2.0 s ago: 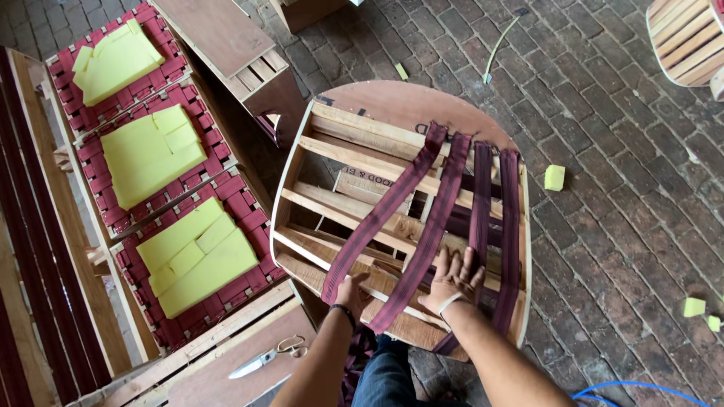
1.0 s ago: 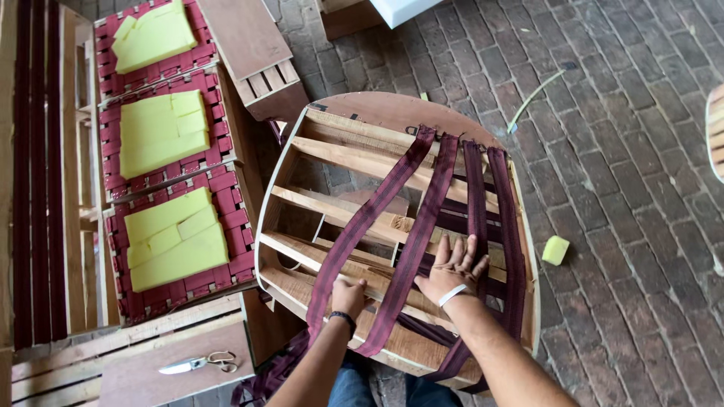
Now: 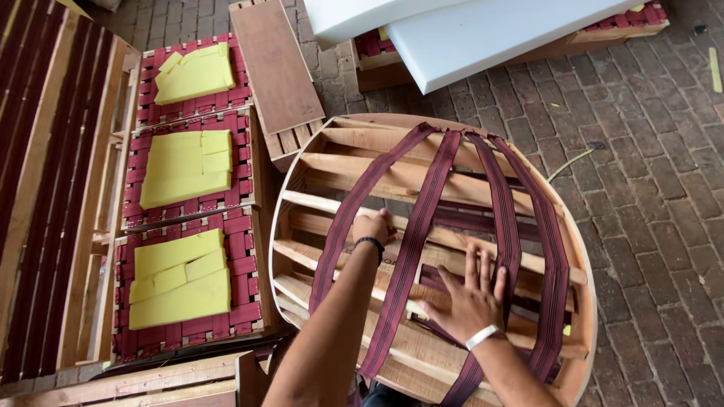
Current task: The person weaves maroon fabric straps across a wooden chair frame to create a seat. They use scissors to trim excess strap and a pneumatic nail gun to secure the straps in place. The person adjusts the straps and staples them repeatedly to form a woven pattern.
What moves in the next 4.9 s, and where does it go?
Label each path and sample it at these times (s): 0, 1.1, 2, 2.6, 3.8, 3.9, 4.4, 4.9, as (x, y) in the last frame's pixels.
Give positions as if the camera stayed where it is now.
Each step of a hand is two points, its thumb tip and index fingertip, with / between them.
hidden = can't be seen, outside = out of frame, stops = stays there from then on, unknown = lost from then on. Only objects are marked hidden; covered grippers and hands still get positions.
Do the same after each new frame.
rounded slatted wooden chair frame: (432, 260) (438, 221) (454, 186) (438, 174) (470, 172) (472, 172) (458, 178) (439, 158)
maroon webbing strap: (413, 243) (458, 189) (458, 164) (443, 151) (472, 159) (470, 163) (465, 169) (456, 159)
left hand: (382, 207)/(384, 219) (457, 279)/(461, 299) (431, 240)/(432, 252) (439, 226)/(442, 239) (434, 221)/(425, 237) (432, 223)/(423, 236) (432, 220)/(425, 235) (422, 210)/(417, 226)
right hand: (418, 301)/(438, 256) (455, 180)/(460, 180) (488, 131)/(488, 94) (448, 206)/(448, 199) (483, 153)/(495, 131) (486, 148)/(499, 125) (489, 163)/(507, 141) (499, 403)/(510, 402)

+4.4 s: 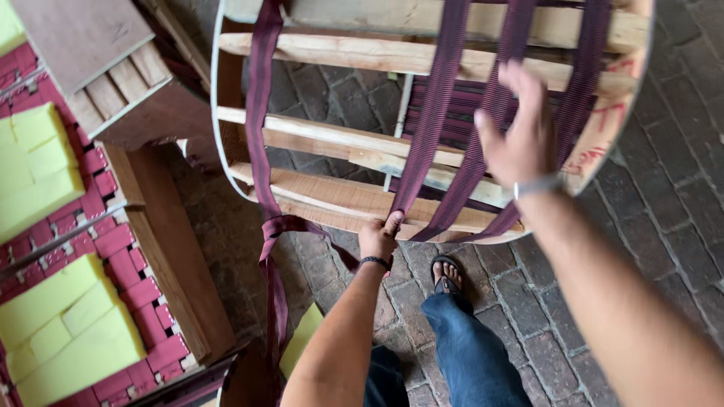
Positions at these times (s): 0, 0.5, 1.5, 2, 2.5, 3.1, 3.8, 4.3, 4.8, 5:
rounded slatted wooden chair frame: (424, 107) (394, 98) (451, 122) (478, 134) stops
maroon webbing strap: (433, 107) (417, 104) hidden hidden (420, 269) (494, 125) (509, 166) (486, 192) (505, 206) (515, 208)
blue pneumatic staple gun: hidden hidden outside outside outside (520, 306) (505, 278) hidden hidden hidden
left hand: (400, 211)/(395, 232) (382, 204)/(380, 225) unknown
right hand: (478, 119)/(514, 73) outside outside outside outside (511, 322)/(525, 308) (499, 273)/(509, 267) (491, 183)/(465, 187) (491, 252)/(471, 252) (490, 279)/(474, 279)

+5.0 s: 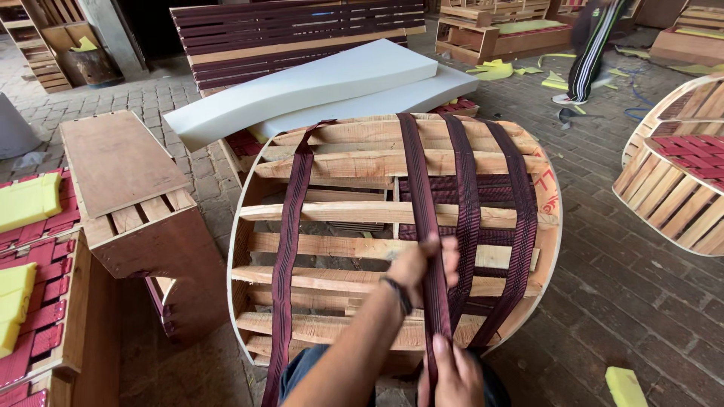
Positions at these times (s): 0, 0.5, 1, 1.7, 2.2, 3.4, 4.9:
maroon webbing strap: (428, 232) (410, 219) (416, 219) (423, 243) (436, 250) (443, 242) (426, 234)
blue pneumatic staple gun: hidden hidden hidden hidden outside (469, 350) (439, 317)
left hand: (428, 239)/(448, 252) (423, 295)/(432, 319) (412, 344)/(420, 365) (408, 331)/(413, 351) (414, 328)/(409, 347) (416, 337)/(410, 351) (414, 334)/(410, 349)
right hand: (440, 336)/(429, 355) (415, 239)/(403, 257) (411, 294)/(401, 310) (410, 303)/(405, 310) outside (459, 369)/(471, 369) (427, 332)/(435, 330)

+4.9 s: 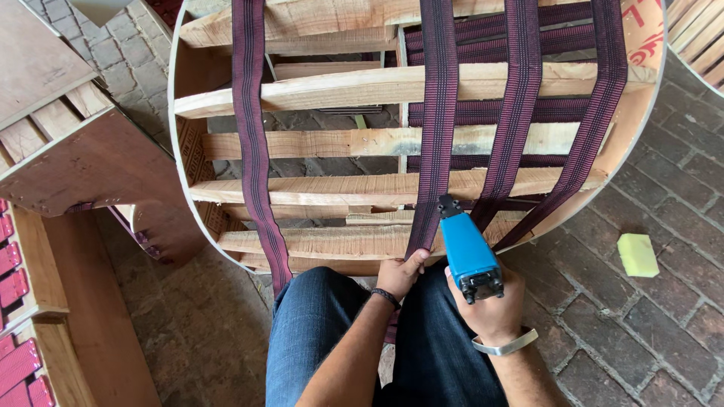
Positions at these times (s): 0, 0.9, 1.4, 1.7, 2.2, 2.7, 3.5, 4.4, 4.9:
rounded slatted wooden chair frame: (409, 124) (409, 124) (409, 124) (396, 136) (400, 132) (396, 133) (418, 50) outside outside
maroon webbing strap: (439, 119) (446, 122) (446, 127) (454, 128) stops
blue pneumatic staple gun: (469, 254) (455, 256) (525, 191) (522, 140) (513, 131) (503, 129) (527, 7) (520, 22) outside
left hand: (426, 252)/(420, 267) (428, 253)/(425, 268) (425, 267)/(414, 269) (399, 175)/(387, 184) (400, 185)/(387, 212) (402, 186)/(391, 207) (398, 207)/(399, 212) (403, 71)/(401, 69) (384, 31)/(380, 45)
right hand: (450, 268)/(460, 265) (442, 268)/(449, 260) (489, 202)/(497, 209) (494, 145)/(490, 139) (485, 135)/(483, 136) (476, 132)/(475, 134) (502, 13)/(496, 18) (491, 27)/(485, 33) outside

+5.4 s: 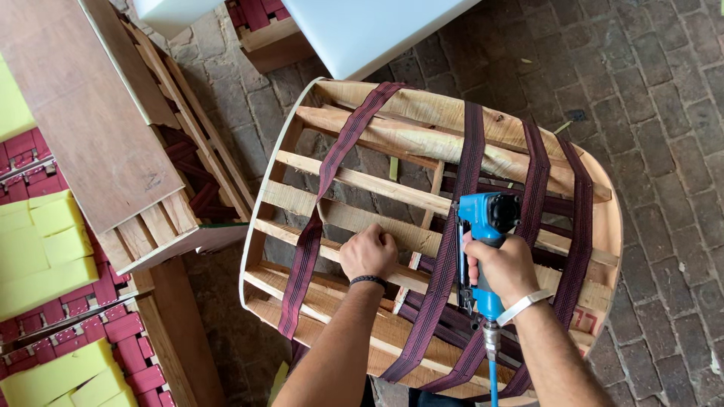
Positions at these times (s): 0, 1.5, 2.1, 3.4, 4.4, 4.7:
rounded slatted wooden chair frame: (430, 243) (404, 224) (399, 211) (402, 240) (383, 335) (383, 335)
blue pneumatic staple gun: (484, 246) (502, 112) (478, 105) (521, 240) outside outside
left hand: (383, 235)/(379, 241) (361, 245)/(358, 252) (356, 243)/(355, 250) (362, 236)/(361, 236) outside outside
right hand: (465, 243)/(462, 240) (487, 104)/(496, 114) (466, 101)/(470, 109) (504, 237)/(505, 236) outside outside

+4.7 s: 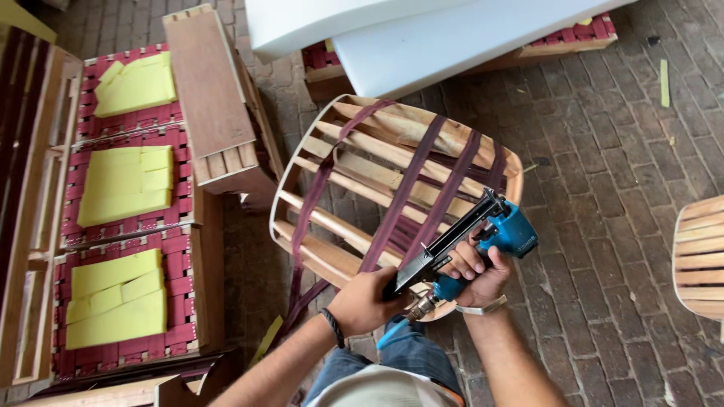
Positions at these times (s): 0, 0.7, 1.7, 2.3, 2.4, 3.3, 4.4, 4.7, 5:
blue pneumatic staple gun: (481, 243) (351, 321) outside outside outside hidden hidden hidden outside
left hand: (411, 301)/(401, 288) outside outside outside outside unknown
right hand: (499, 248)/(479, 239) (367, 311)/(348, 313) outside outside outside unknown

